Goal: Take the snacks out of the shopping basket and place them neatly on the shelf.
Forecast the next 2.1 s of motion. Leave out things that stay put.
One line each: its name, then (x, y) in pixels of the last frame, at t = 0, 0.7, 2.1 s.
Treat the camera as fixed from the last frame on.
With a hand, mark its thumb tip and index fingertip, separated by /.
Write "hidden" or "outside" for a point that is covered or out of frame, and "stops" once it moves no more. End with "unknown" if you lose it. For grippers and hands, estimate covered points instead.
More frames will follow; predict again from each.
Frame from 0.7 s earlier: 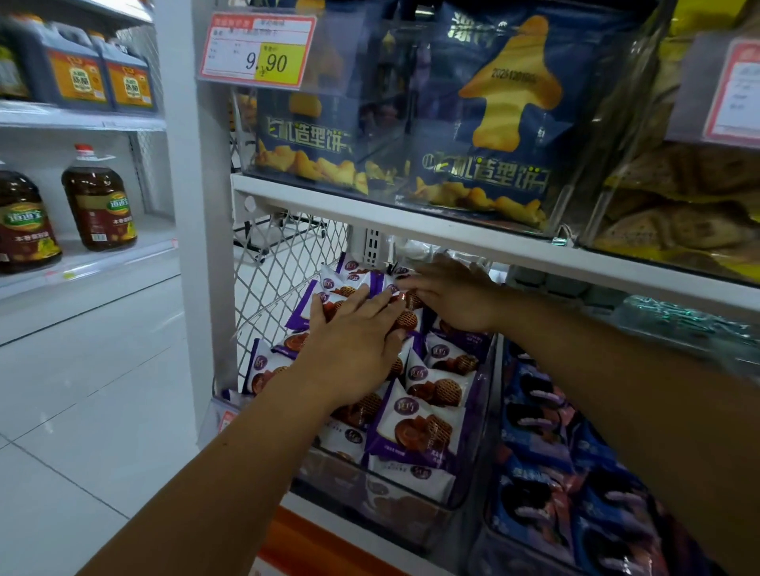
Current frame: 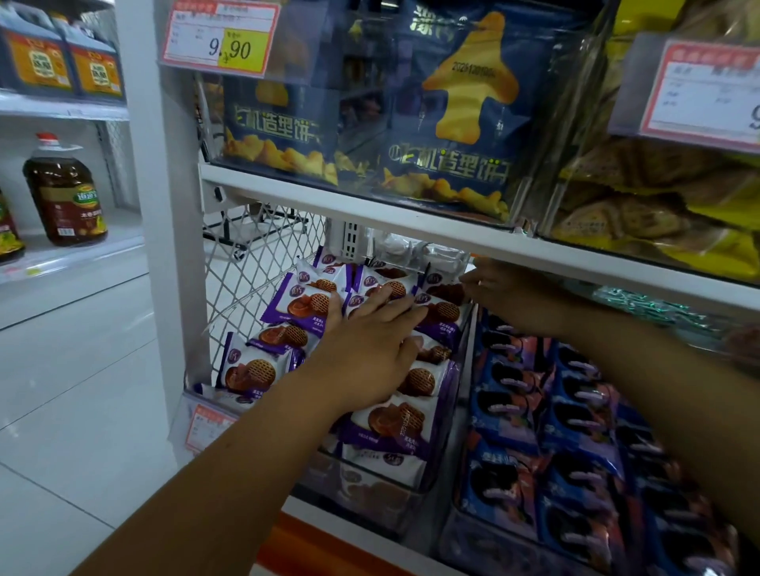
purple and white cookie packet: (442, 315) (431, 310) (416, 325)
left hand: (415, 331)/(424, 298) (425, 336)/(427, 318) (374, 361)/(387, 326)
right hand: (453, 290)/(454, 286) (433, 317)/(436, 291) (398, 352)/(437, 333)

